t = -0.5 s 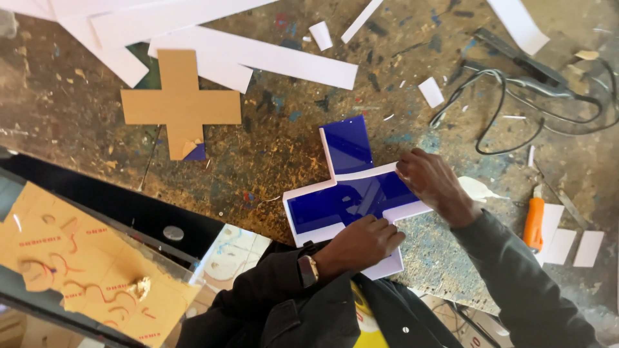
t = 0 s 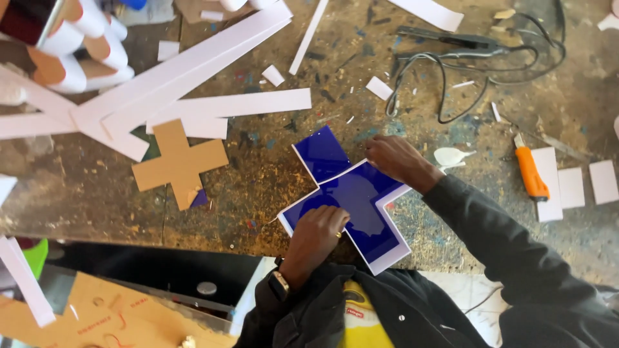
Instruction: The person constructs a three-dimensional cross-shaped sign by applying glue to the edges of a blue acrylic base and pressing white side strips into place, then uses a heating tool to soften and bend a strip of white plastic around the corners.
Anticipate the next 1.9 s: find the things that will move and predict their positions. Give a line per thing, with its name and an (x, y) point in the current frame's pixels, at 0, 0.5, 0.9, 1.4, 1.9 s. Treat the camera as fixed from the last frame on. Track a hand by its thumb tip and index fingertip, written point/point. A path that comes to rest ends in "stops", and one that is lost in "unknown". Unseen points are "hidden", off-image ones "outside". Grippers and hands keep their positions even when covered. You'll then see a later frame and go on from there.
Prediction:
left hand: (348, 220)/(345, 222) (330, 214)/(336, 197) (353, 226)/(343, 193) (353, 227)/(335, 190) (344, 193)/(337, 179)

